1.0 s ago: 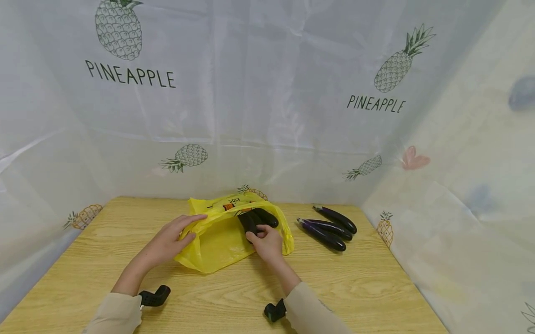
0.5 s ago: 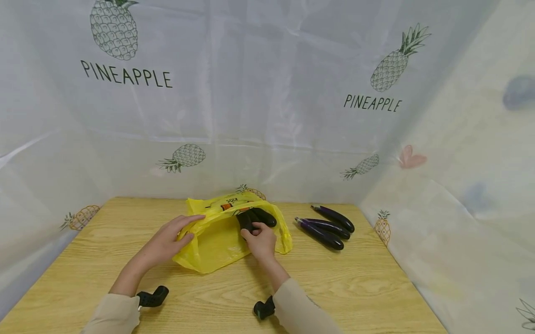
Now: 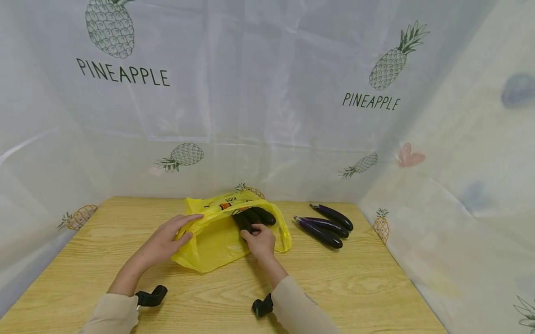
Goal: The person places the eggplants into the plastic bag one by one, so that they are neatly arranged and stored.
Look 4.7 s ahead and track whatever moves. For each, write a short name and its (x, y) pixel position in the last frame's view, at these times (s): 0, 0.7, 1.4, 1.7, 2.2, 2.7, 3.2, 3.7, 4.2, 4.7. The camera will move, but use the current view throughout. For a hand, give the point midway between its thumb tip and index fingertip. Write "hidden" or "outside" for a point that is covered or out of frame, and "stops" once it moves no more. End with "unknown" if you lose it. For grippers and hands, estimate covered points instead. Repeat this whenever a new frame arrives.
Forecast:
right hand: (246, 232) (247, 234) (247, 233) (247, 233) (247, 234) (253, 231) (279, 230) (314, 228) (335, 234) (335, 240)

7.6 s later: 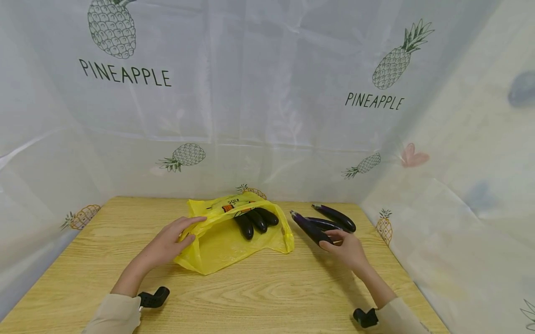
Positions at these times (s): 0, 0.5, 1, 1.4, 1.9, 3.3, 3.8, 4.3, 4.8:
dark purple eggplant: (313, 231) (298, 231) (287, 232) (281, 233) (273, 235) (246, 229) (237, 229) stops
right hand: (326, 242) (311, 243) (302, 243) (294, 246) (285, 247) (253, 240) (242, 239) stops

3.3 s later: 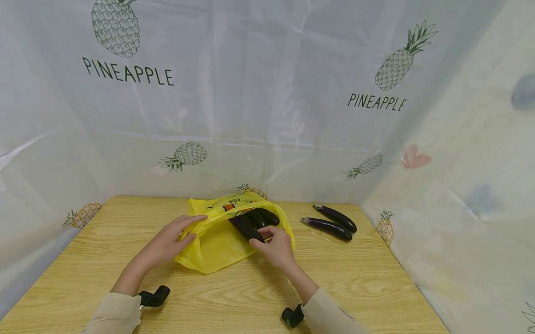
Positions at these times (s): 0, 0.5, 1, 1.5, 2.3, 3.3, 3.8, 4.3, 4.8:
dark purple eggplant: (247, 229) (239, 229) stops
right hand: (254, 240) (243, 239) (242, 239) (243, 243) (239, 237) (239, 235) (247, 237) (278, 231) (322, 227)

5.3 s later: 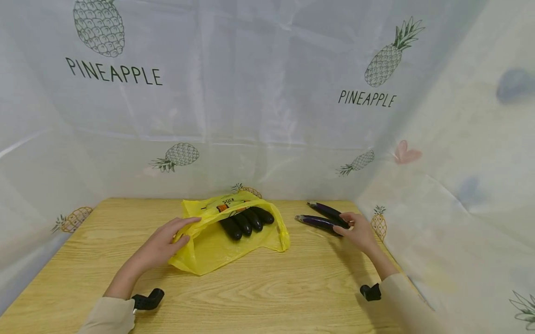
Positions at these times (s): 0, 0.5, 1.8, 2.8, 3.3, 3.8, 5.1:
dark purple eggplant: (321, 224) (321, 223) (319, 226) (316, 228) (313, 226) (299, 227) (248, 235)
right hand: (340, 224) (339, 227) (335, 234) (331, 238) (325, 236) (310, 236) (258, 246)

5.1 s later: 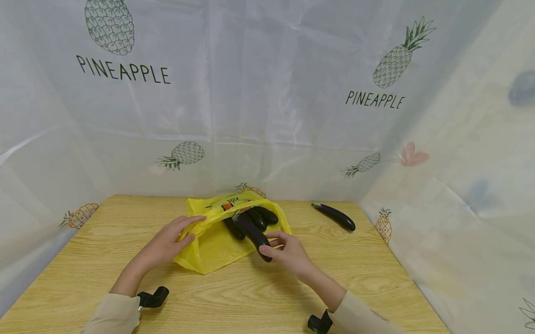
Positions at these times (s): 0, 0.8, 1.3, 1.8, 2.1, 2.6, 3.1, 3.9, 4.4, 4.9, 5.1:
dark purple eggplant: (254, 235) (239, 235) (233, 233) (228, 235) (226, 237) (225, 236) stops
right hand: (263, 246) (245, 246) (237, 245) (231, 245) (230, 248) (228, 247) (224, 242) (224, 243) (224, 242) (227, 243) (235, 240)

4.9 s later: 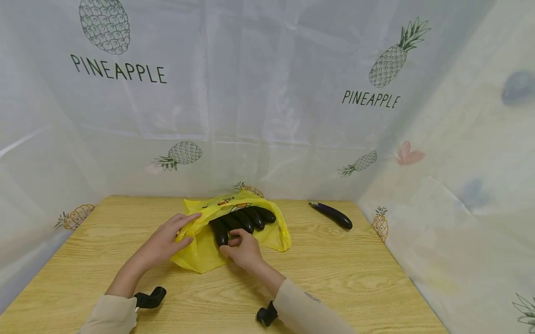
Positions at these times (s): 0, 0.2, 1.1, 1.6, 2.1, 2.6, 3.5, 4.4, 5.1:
right hand: (224, 243) (233, 239) (314, 217) (343, 216) (346, 219) (345, 219) (345, 223) (342, 225) (338, 230)

